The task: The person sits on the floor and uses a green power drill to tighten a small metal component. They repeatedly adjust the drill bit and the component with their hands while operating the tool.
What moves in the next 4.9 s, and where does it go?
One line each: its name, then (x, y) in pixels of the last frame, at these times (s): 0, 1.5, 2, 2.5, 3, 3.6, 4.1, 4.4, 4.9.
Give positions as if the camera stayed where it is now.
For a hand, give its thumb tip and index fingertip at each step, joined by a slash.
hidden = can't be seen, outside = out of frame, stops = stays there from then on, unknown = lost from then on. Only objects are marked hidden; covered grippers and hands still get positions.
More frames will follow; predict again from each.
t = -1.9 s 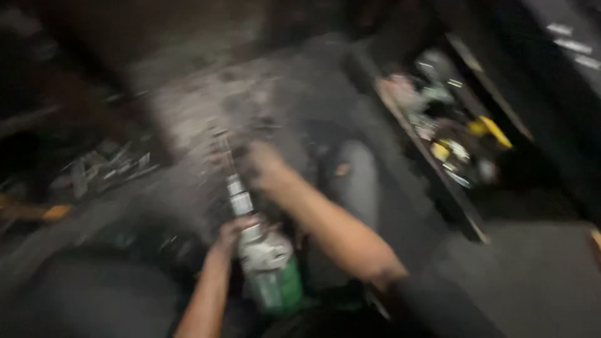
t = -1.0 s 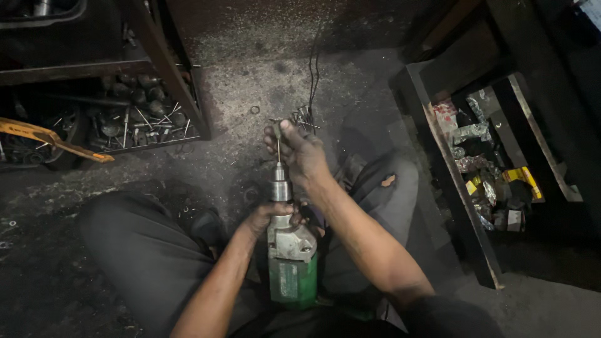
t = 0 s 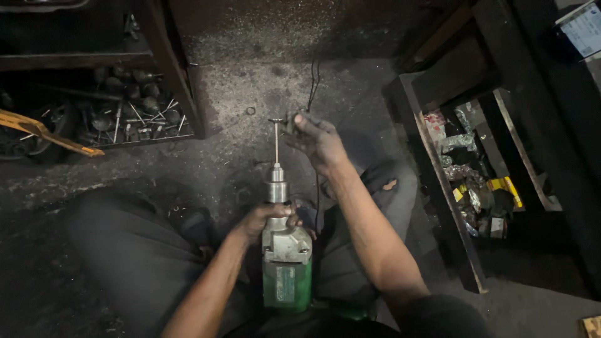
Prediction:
green and silver power drill: (285, 249) (302, 297) (285, 270) (271, 237) (243, 213) (249, 254) (319, 269) (338, 270) (328, 263)
metal engine valve: (276, 139) (295, 230) (255, 154) (192, 124) (95, 166) (183, 121) (361, 156) (482, 131) hidden
left hand: (286, 212)/(298, 210) (306, 306)/(315, 286) (281, 242)/(289, 225) (238, 188)/(251, 183) (183, 183)/(177, 174) (216, 185)/(224, 173) (301, 167)/(328, 179) (357, 228)/(374, 216) (336, 225)/(356, 209)
right hand: (296, 120)/(286, 117) (268, 240)/(300, 221) (322, 244)/(311, 191) (340, 274)/(326, 245) (319, 237)/(309, 217) (310, 287)/(298, 264) (371, 164)/(353, 146) (497, 147)/(509, 145) outside

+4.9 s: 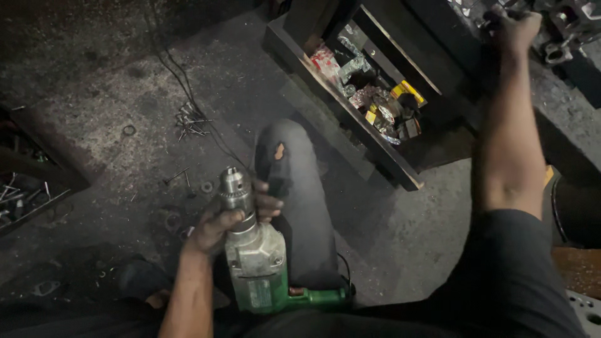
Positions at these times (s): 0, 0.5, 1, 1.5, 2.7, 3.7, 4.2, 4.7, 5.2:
green and silver power drill: (256, 258) (228, 285) (184, 294) (194, 297) (221, 296) (218, 268) (212, 263) (190, 303) (200, 284)
dark-headed metal engine valve: hidden hidden hidden hidden (117, 204) (87, 213) (97, 217) (74, 210) (75, 187)
left hand: (242, 219)/(263, 188) (208, 331)/(211, 273) (178, 334)/(185, 285) (177, 276)/(180, 238) (152, 260)/(196, 216) (158, 230)/(172, 224) (157, 233)/(168, 230) (149, 280)/(165, 263) (157, 257)/(172, 236)
right hand: outside (323, 61)/(319, 35) (185, 172)/(185, 171) (161, 171)/(149, 161) (109, 195)/(80, 180) (302, 280)/(262, 266) (292, 282)/(251, 260) (289, 226)/(294, 191) (192, 197)/(196, 192)

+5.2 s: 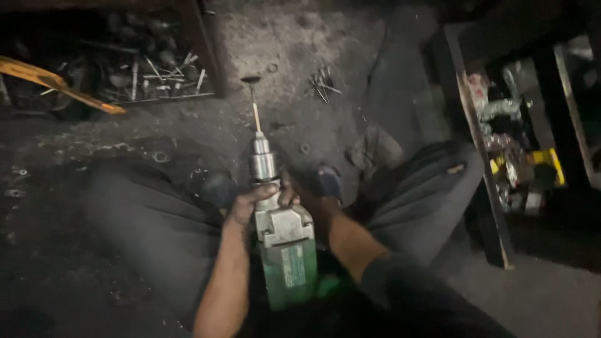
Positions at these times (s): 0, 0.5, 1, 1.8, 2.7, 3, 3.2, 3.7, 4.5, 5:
green and silver power drill: (285, 235) (287, 230) (290, 233) (288, 232) (291, 234) (291, 233) (293, 236) (285, 240) (290, 238) (298, 245)
dark-headed metal engine valve: (254, 102) (270, 102) (274, 110) (286, 110) (289, 114) (289, 115) (297, 117) (277, 117) (280, 119) (293, 116)
small dark abrasive piece: hidden hidden hidden hidden hidden hidden hidden hidden (291, 119) (301, 103)
left hand: (269, 191)/(285, 182) (279, 182)/(291, 180) (282, 183)/(294, 182) (283, 187)/(296, 185) (289, 191)/(300, 191) (289, 190)/(300, 190) (294, 191)/(303, 191) (281, 194)/(293, 192) (287, 195)/(297, 191) (293, 204)/(308, 198)
right hand: (282, 159)/(287, 158) (285, 163)/(291, 163) (284, 108)/(280, 111) (275, 114)/(278, 110) (271, 113)/(272, 114) (271, 115)/(275, 115) (268, 114)/(276, 117) (278, 176)/(272, 185) (283, 120)/(282, 119) (318, 84)/(285, 88)

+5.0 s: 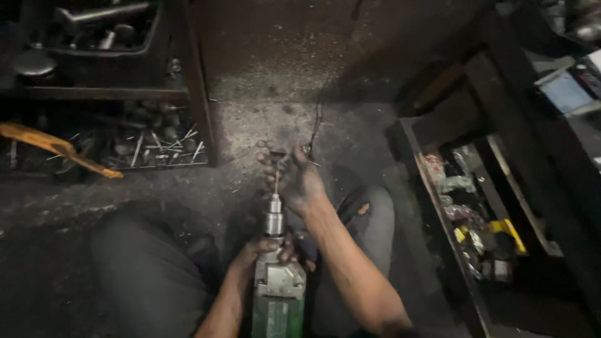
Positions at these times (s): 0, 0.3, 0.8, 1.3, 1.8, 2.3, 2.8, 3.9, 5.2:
small dark abrasive piece: (285, 161) (291, 154) (293, 154) (287, 167) (285, 168) (289, 167) (292, 167) (288, 166) (270, 172)
right hand: (297, 146)/(272, 149) (308, 147)/(286, 136) (309, 153)/(290, 141) (291, 169)/(284, 167) (289, 167)/(284, 165) (289, 165)/(284, 166) (290, 165)/(287, 167) (287, 166)/(280, 167) (262, 172)/(261, 170)

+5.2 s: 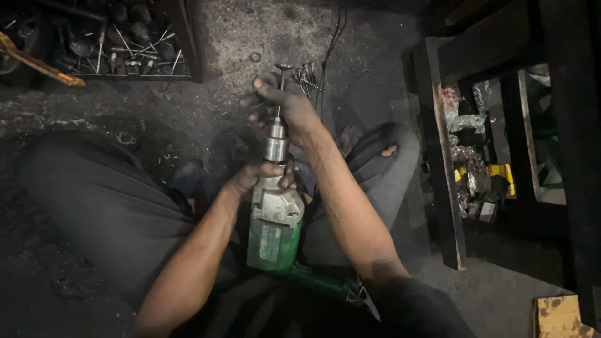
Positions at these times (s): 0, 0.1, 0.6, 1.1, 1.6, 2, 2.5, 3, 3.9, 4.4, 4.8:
dark-headed metal engine valve: (281, 88) (280, 88) (287, 88) (286, 89) (287, 90) (287, 90) (284, 87) (285, 87) (295, 91) stops
small dark abrasive piece: (268, 84) (268, 82) (276, 74) (277, 73) (280, 76) (285, 76) (285, 77) (282, 76) (289, 80) (291, 83) (288, 88)
left hand: (279, 170)/(294, 168) (279, 169)/(293, 167) (282, 172)/(293, 171) (281, 170)/(293, 171) (281, 171)/(293, 173) (281, 171)/(292, 173) (279, 169)/(290, 171) (279, 172)/(291, 171) (284, 178)/(296, 174) stops
right hand: (259, 82)/(257, 81) (262, 80)/(257, 80) (257, 77)/(274, 88) (260, 69)/(269, 83) (266, 73)/(273, 84) (267, 74)/(279, 75) (266, 76)/(280, 59) (258, 80)/(277, 37) (272, 82)/(274, 39) (275, 89)/(276, 48) (268, 100)/(275, 50)

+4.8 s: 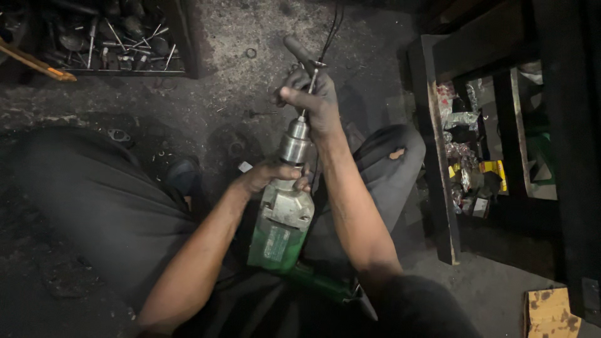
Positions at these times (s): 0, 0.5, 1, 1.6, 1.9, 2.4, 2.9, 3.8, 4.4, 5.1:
green and silver power drill: (284, 213) (284, 215) (288, 212) (274, 202) (272, 196) (272, 192) (271, 196) (282, 218) (284, 222) (282, 224)
dark-headed metal engine valve: (313, 85) (313, 85) (302, 89) (284, 86) (280, 93) (295, 88) (279, 92) (302, 90) stops
left hand: (297, 174)/(308, 171) (295, 177)/(307, 173) (289, 175)/(304, 174) (269, 168)/(281, 169) (264, 168)/(280, 169) (262, 165)/(280, 167) (265, 166)/(277, 172) (285, 179)/(301, 175) (285, 182)/(299, 181) (283, 185)/(297, 182)
right hand: (283, 95)/(290, 42) (284, 89)/(317, 27) (278, 103)/(298, 55) (287, 94)/(288, 77) (273, 85)/(271, 80) (300, 82)/(298, 71) (286, 85)/(286, 78) (288, 83)/(312, 35) (282, 82)/(303, 37) (285, 85)/(306, 15)

